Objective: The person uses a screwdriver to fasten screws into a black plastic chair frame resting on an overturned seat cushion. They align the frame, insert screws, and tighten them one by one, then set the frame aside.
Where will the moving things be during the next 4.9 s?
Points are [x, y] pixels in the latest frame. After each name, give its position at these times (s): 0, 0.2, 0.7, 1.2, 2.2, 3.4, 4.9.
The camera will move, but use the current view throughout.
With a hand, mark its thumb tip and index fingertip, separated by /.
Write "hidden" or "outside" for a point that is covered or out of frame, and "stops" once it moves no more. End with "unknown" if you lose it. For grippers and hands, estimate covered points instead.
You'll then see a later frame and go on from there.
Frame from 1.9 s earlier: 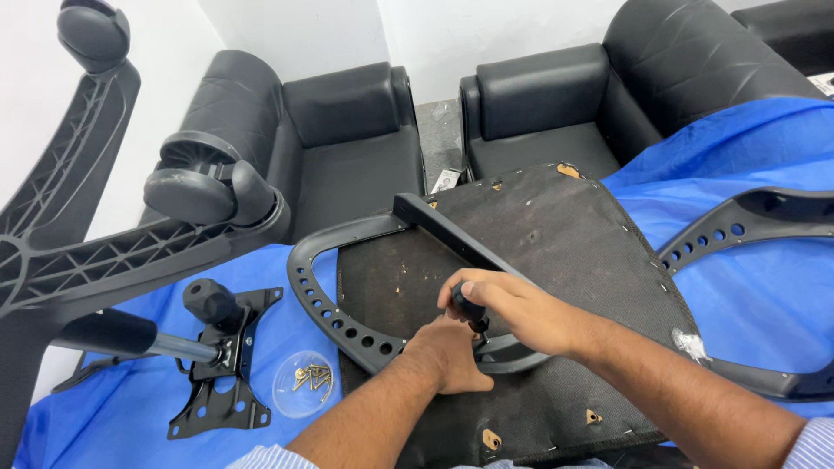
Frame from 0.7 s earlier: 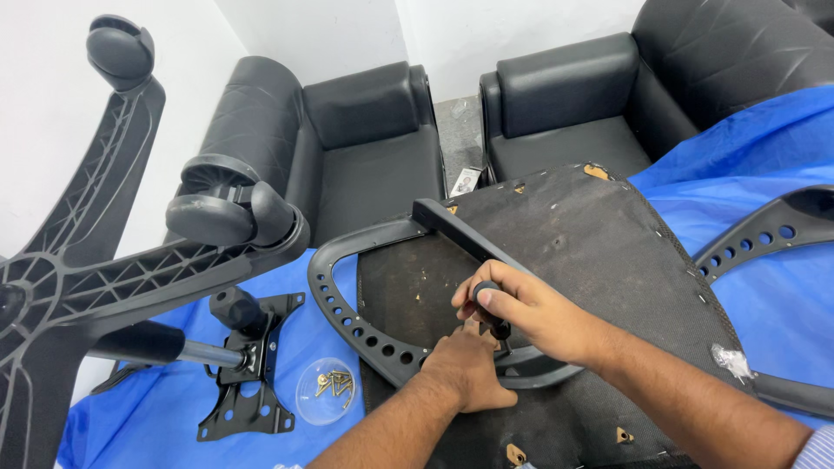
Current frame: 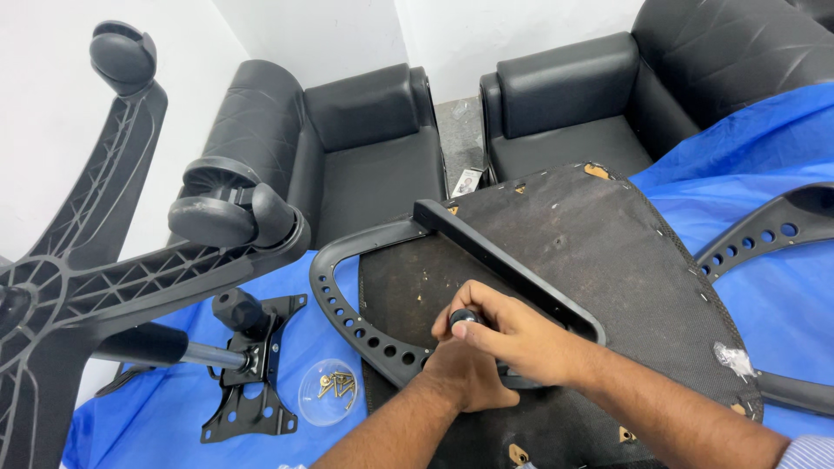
black-handled screwdriver: [467, 323] [468, 317] [491, 320] [504, 314] [502, 308] [508, 306] [502, 304]
left hand: [510, 399]/[492, 347] [510, 399]/[483, 362] [511, 401]/[489, 349] [507, 401]/[490, 344] stops
right hand: [456, 328]/[454, 331] [462, 319]/[450, 328] [474, 294]/[464, 311] [489, 283]/[470, 296] [498, 281]/[472, 294] [512, 279]/[479, 295] [508, 319]/[480, 256]

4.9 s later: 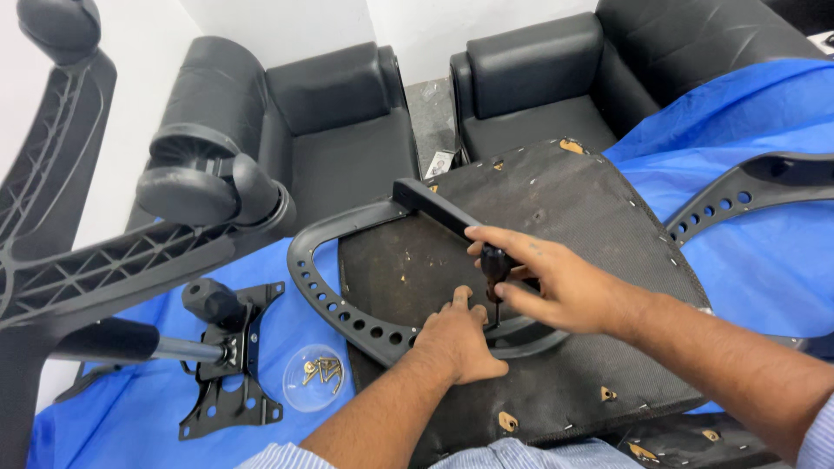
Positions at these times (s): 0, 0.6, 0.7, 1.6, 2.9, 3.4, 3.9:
right hand: [501, 291]/[472, 229] [499, 285]/[485, 225] [509, 285]/[489, 223] [497, 297]/[484, 236] [495, 289]/[491, 221] [486, 294]/[463, 234] [492, 294]/[465, 236]

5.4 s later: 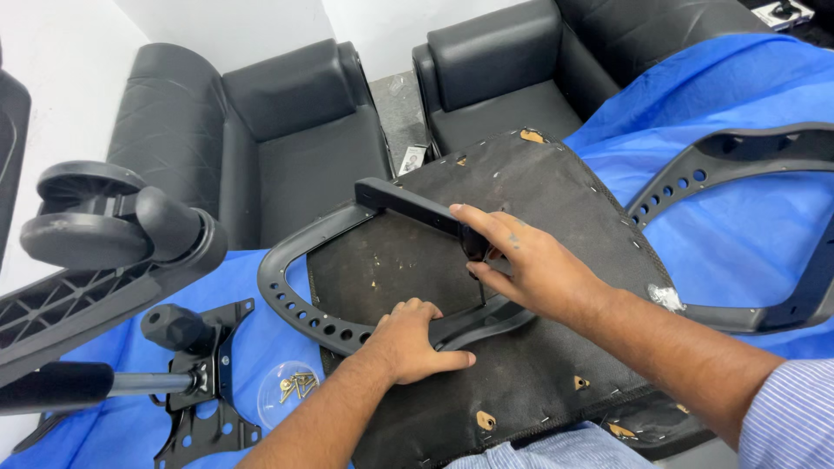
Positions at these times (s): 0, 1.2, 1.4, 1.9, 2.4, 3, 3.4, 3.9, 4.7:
black-handled screwdriver: [477, 254] [482, 247] [481, 246] [470, 258] [451, 270] [455, 265] [444, 254] [432, 253] [430, 247]
left hand: [468, 364]/[436, 315] [495, 354]/[460, 308] [488, 354]/[465, 305] [472, 367]/[469, 314] [464, 380]/[466, 321] [466, 384]/[469, 323] [454, 340]/[447, 295] stops
right hand: [474, 270]/[455, 204] [477, 262]/[467, 193] [478, 263]/[470, 193] [470, 276]/[455, 202] [454, 270]/[428, 219] [457, 218]/[431, 239] [453, 213]/[432, 235] [431, 207]/[410, 240] [427, 202]/[407, 228]

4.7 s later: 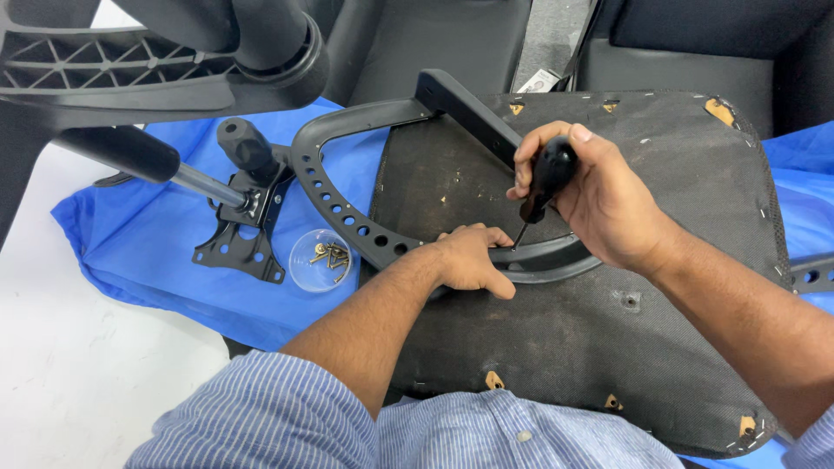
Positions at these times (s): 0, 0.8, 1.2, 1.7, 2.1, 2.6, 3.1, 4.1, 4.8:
black-handled screwdriver: [542, 190] [537, 202] [534, 193] [537, 199] [536, 198] stops
right hand: [568, 136]/[525, 157] [546, 156]/[519, 170] [564, 136]/[513, 165] [544, 149]/[540, 153] [566, 143]/[518, 173] [540, 152]/[504, 174] [543, 149]/[510, 167] [555, 145]/[516, 176] [546, 152]/[509, 181]

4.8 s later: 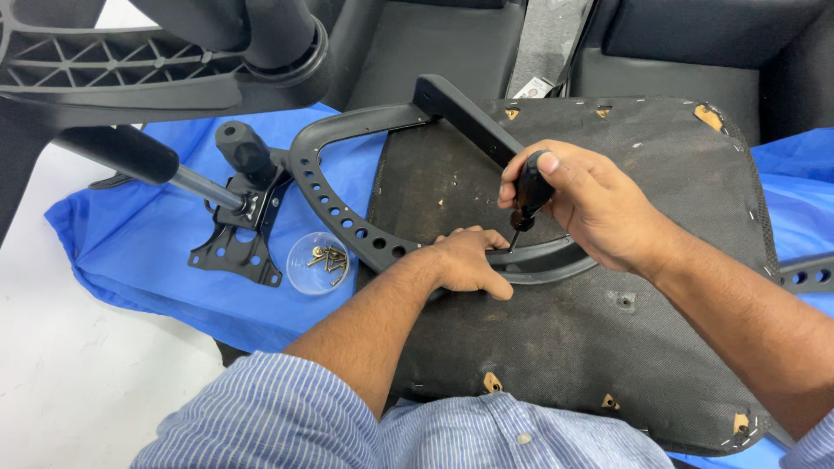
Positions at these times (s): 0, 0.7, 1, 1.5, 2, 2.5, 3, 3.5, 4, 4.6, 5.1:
black plastic armrest frame with holes: [388, 248] [389, 249] [387, 248] [389, 248] [389, 249] [388, 248] [389, 248] [410, 263] [410, 268] [413, 265] [458, 274]
black-handled screwdriver: [528, 202] [530, 203] [542, 197] [534, 202] [528, 204] [531, 203] [523, 204] [551, 195] [490, 213] [481, 255] [522, 264]
left hand: [496, 302]/[502, 251] [495, 304]/[503, 254] [496, 303]/[504, 255] [495, 302]/[503, 251] [494, 302]/[502, 251] [495, 301]/[503, 251] [499, 298]/[504, 250] [501, 325]/[515, 270] [397, 271]/[376, 259] [411, 278]/[399, 275] [417, 260]/[410, 265]
right hand: [543, 153]/[506, 182] [540, 163]/[524, 172] [562, 146]/[532, 162] [551, 156]/[515, 180] [531, 171]/[516, 176] [552, 147]/[506, 181] [539, 159]/[508, 171] [516, 188]/[513, 174] [471, 233]/[484, 221] [462, 285]/[484, 260] [505, 300]/[530, 287]

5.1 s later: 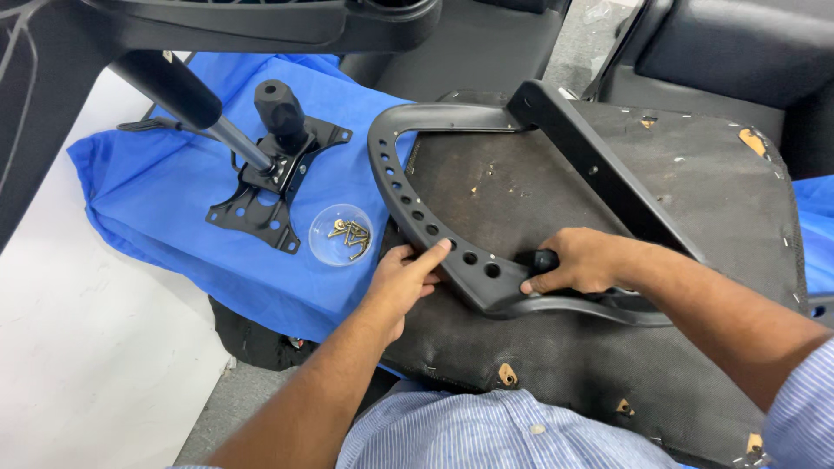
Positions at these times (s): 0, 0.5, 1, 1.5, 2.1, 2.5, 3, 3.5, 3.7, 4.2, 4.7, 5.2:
black plastic armrest frame with holes: [481, 264] [559, 294] [499, 281] [491, 286] [557, 300] [545, 307] [593, 315] [607, 312] [618, 310] [658, 301] outside outside
black-handled screwdriver: [546, 263] [626, 270] [492, 250] [489, 264] [657, 308] [644, 312] [722, 377] [707, 388] [676, 386] [589, 376] [623, 383] [741, 391]
left hand: [445, 244]/[431, 251] [440, 229]/[428, 267] [331, 255]/[327, 268] [339, 257]/[341, 264] [325, 231]/[311, 226] [427, 220]/[413, 207] [466, 249]/[431, 222] [426, 290]/[401, 267] [433, 293]/[410, 267] [472, 275]/[433, 248] [630, 261]/[584, 239] [807, 316]/[751, 267]
right hand: [526, 295]/[550, 287] [612, 309]/[616, 275] [469, 283]/[483, 227] [482, 301]/[486, 249] [576, 336]/[556, 284] [546, 333]/[544, 273] [606, 317]/[649, 302] [682, 291]/[702, 316] [691, 299]/[691, 313] [635, 306]/[629, 318] [696, 326]/[674, 333] outside/[820, 368]

